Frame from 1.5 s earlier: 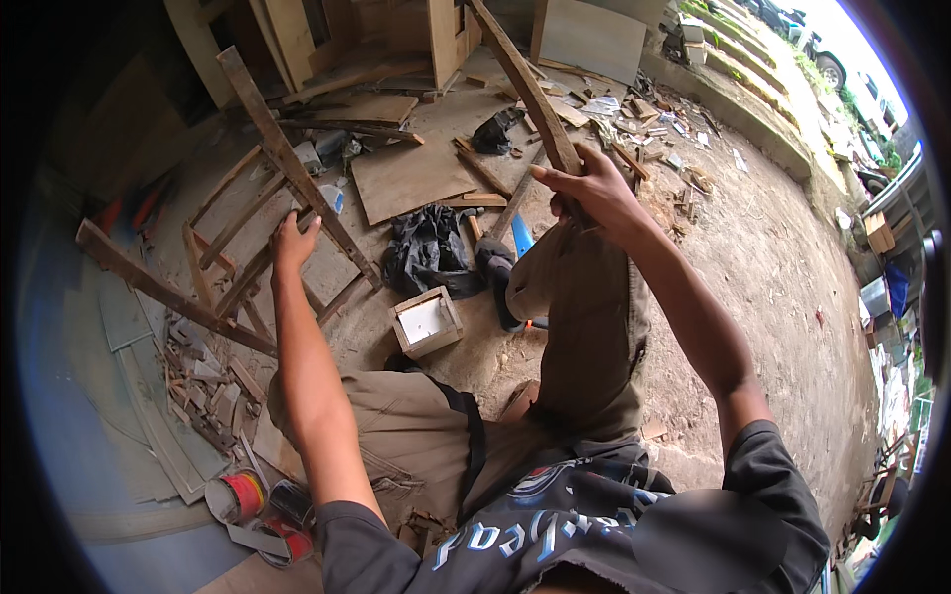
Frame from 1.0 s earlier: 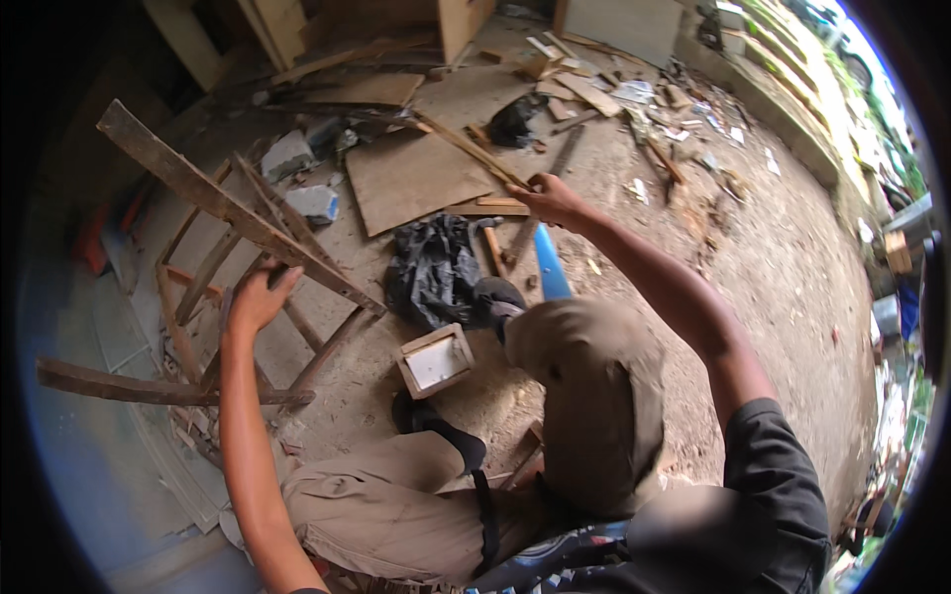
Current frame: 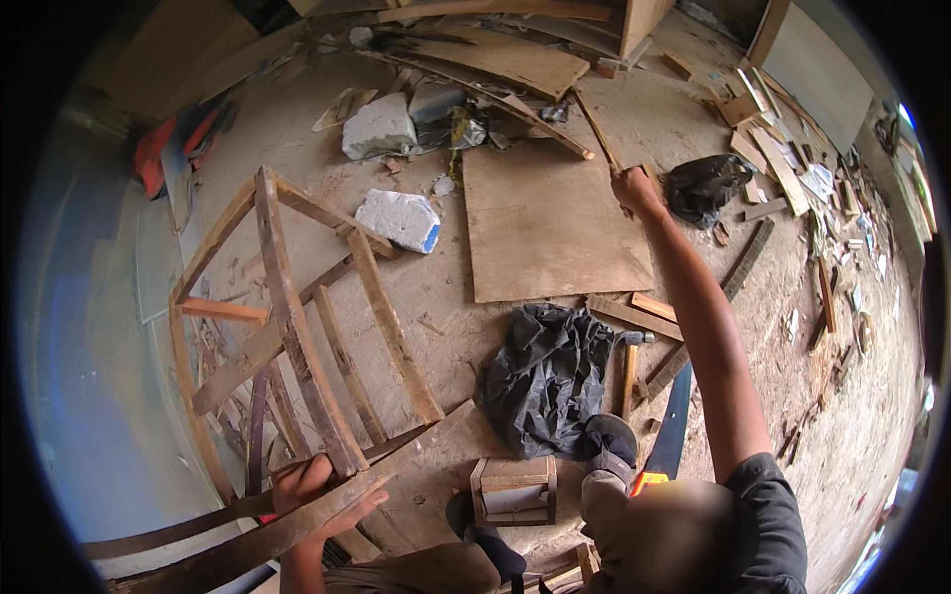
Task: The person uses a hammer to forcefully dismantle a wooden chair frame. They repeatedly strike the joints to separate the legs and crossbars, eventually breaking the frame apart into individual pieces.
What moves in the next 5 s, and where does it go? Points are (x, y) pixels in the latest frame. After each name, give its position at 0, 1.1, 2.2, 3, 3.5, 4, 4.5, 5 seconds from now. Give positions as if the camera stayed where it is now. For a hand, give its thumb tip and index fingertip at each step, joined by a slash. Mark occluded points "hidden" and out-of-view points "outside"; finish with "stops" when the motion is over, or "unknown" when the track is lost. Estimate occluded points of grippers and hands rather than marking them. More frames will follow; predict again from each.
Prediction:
wooden chair frame: (282, 364) (279, 365) (289, 365) (276, 372) (251, 413) (269, 485) (264, 566) (255, 509)
thin light-brown wooden slat: (614, 160) (611, 155) (467, 140) (503, 115) (581, 165) (592, 332) (615, 493) (204, 513)
left hand: (378, 494)/(345, 474) (375, 502)/(342, 484) (377, 485)/(336, 484) (387, 483)/(338, 484) (394, 484)/(374, 459) (338, 479)/(289, 431) (211, 566)/(159, 540) (140, 482)/(135, 478)
right hand: (610, 168)/(621, 192) (614, 176)/(624, 193) (475, 178)/(484, 189) (511, 160)/(517, 170) (579, 230)/(577, 247) (555, 452)/(559, 443) (561, 502)/(573, 491) (131, 523)/(128, 396)

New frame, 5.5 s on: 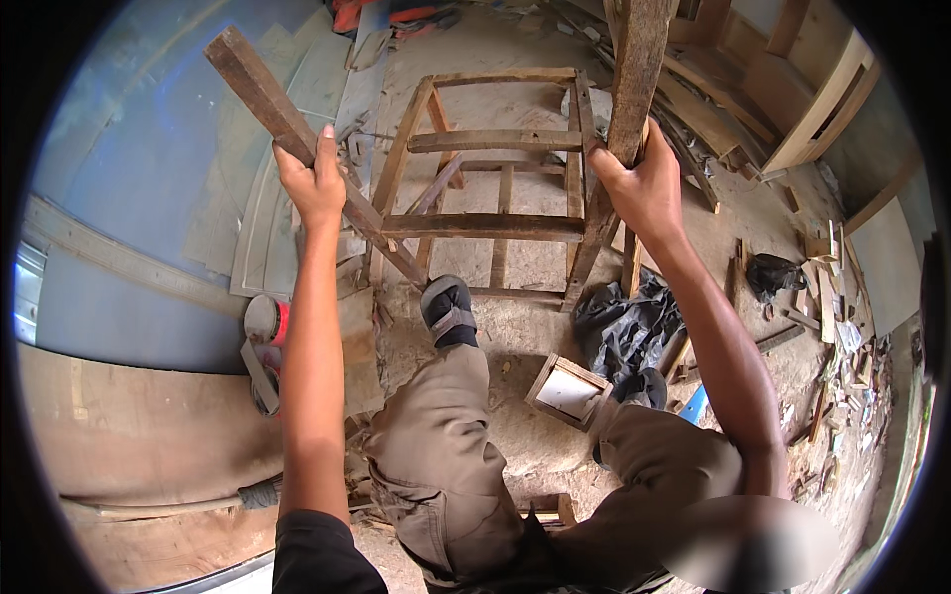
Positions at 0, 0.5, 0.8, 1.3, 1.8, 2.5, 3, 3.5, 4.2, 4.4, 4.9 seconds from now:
thin light-brown wooden slat: (639, 156) (635, 166) (694, 211) (669, 246) (647, 217) (641, 221) (633, 223) (629, 231) (641, 218) (600, 242) (625, 350)
left hand: (330, 129)/(312, 132) (337, 131)/(315, 138) (401, 160)/(373, 139) (612, 335)/(605, 327) (519, 289)/(516, 254) (521, 334)/(515, 289) (526, 328)/(509, 279) (536, 329)/(522, 273) (472, 270)/(469, 251) (452, 238)/(451, 213) (603, 398)/(606, 323)
right hand: (596, 152)/(619, 129) (586, 147)/(616, 133) (730, 115)/(703, 144) (786, 163)/(738, 168) (711, 209)/(693, 213) (700, 207)/(686, 201) (701, 202)/(686, 202) (722, 195)/(707, 191) (781, 216)/(756, 215) (719, 307)/(711, 324) (610, 439)/(662, 385)

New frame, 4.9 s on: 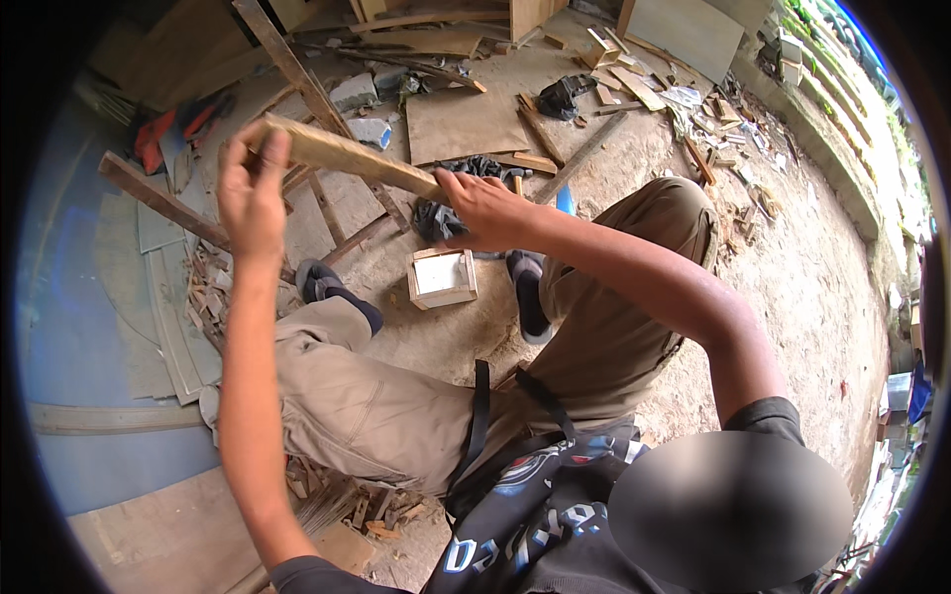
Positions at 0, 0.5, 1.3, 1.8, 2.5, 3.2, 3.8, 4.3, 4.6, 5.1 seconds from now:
thin light-brown wooden slat: (379, 166) (582, 173) (651, 231) stops
thick weathered gray wooden plank: (580, 156) (580, 156) (580, 156) (564, 136) (563, 118) (377, 181) (359, 173) (371, 146) (413, 167) (471, 137)
claw hammer with wooden handle: (517, 184) (517, 184) (517, 184) (517, 184) (517, 184) (517, 184) (517, 184) (517, 184) (517, 202) (542, 186)
left hand: (275, 135)/(276, 123) (373, 201)/(368, 190) (373, 253)/(368, 240) (380, 221)/(379, 220) (379, 240)/(376, 234) (446, 201)/(471, 208) (355, 119)/(412, 117) (304, 140)/(378, 127) (323, 194)/(382, 176) (380, 133)/(441, 128)
right hand: (439, 237)/(440, 175) (565, 189)/(577, 190) (558, 210)/(569, 218) (552, 199)/(567, 213) (572, 176)/(573, 181) (467, 328)/(457, 346) (473, 348)/(482, 322) (519, 237)/(533, 234) (512, 247)/(529, 240) (542, 208)/(552, 216)

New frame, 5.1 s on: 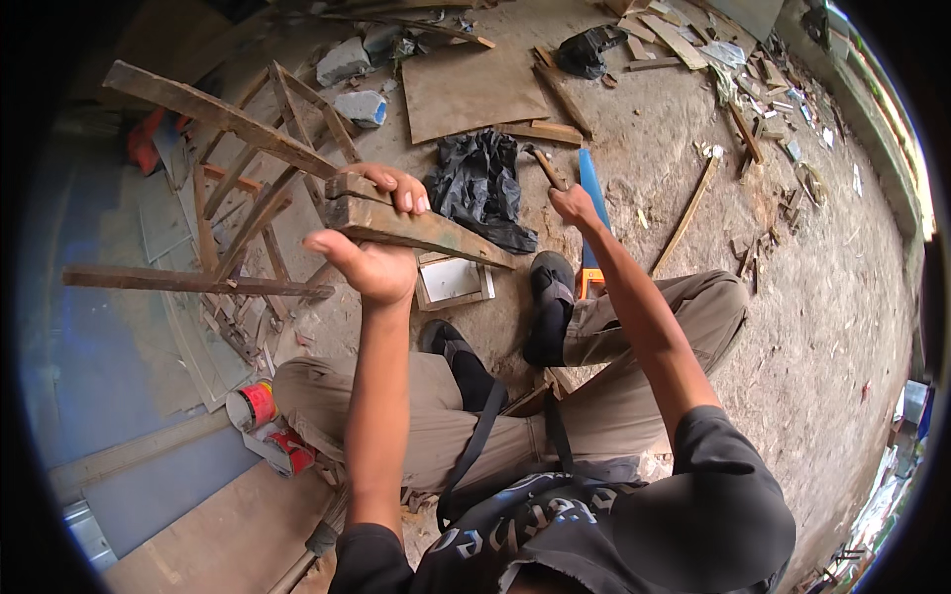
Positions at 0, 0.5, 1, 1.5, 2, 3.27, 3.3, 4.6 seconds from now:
thick weathered gray wooden plank: (419, 232) (430, 209) (420, 219) (421, 231) (445, 245) (414, 227) (413, 229) (457, 227)
claw hammer with wooden handle: (551, 172) (533, 267) (522, 268) (529, 255) (530, 275) (529, 269) (532, 266) (609, 272)
left hand: (292, 252)/(388, 186) (348, 100)/(384, 120) (330, 108)/(364, 130) (332, 118)/(360, 139) (365, 120)/(403, 146) (320, 132)/(366, 151) (317, 135)/(366, 151) (413, 161)/(472, 184)
right hand: (552, 195)/(565, 202) (536, 319)/(546, 328) (538, 317)/(549, 316) (539, 310)/(550, 309) (540, 318)/(551, 322) (541, 321)/(547, 338) (543, 321)/(549, 339) (595, 347)/(587, 354)

